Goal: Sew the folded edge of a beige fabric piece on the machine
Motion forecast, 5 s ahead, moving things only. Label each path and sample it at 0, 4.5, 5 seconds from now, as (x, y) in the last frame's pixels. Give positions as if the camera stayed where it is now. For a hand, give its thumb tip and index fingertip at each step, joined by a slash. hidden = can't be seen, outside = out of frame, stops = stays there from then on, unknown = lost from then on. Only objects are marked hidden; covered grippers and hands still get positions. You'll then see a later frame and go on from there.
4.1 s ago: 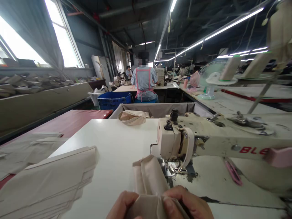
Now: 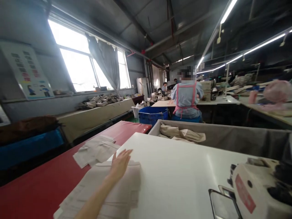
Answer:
left hand: (134, 159)/(137, 154) outside outside

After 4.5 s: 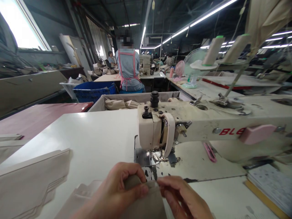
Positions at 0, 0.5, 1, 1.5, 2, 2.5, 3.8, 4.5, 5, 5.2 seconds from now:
beige fabric panel: (121, 202) (119, 183) (121, 177) (112, 176) (113, 181) (114, 184) stops
left hand: (147, 186)/(143, 188) (149, 161)/(150, 160) unknown

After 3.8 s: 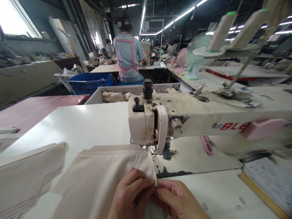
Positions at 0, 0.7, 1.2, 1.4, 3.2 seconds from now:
beige fabric panel: (107, 179) (108, 179) (107, 180) (107, 179) (119, 173)
left hand: (151, 187)/(156, 188) (154, 193)/(156, 189) (153, 195)/(158, 191) (150, 196)/(157, 193) (142, 176)/(147, 165)
right hand: (151, 193)/(143, 189) (150, 189)/(145, 199) (155, 201)/(145, 193) (158, 189)/(151, 178) (151, 175)/(145, 167)

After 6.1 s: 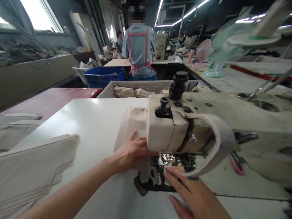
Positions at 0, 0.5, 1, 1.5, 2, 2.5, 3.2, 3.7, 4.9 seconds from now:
beige fabric panel: (133, 137) (117, 172) (120, 174) (120, 172) (120, 172) (118, 169) (117, 167) (116, 163) (116, 154)
left hand: (145, 153)/(157, 155) (146, 184)/(156, 167) unknown

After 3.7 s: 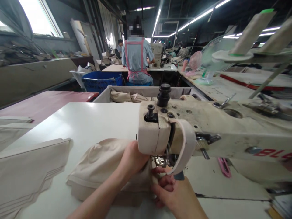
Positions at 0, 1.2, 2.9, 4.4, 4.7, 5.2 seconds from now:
beige fabric panel: (109, 167) (110, 158) (110, 156) stops
right hand: (152, 184)/(152, 174) (165, 195)/(149, 174) (172, 186)/(156, 168) (168, 181)/(153, 165) stops

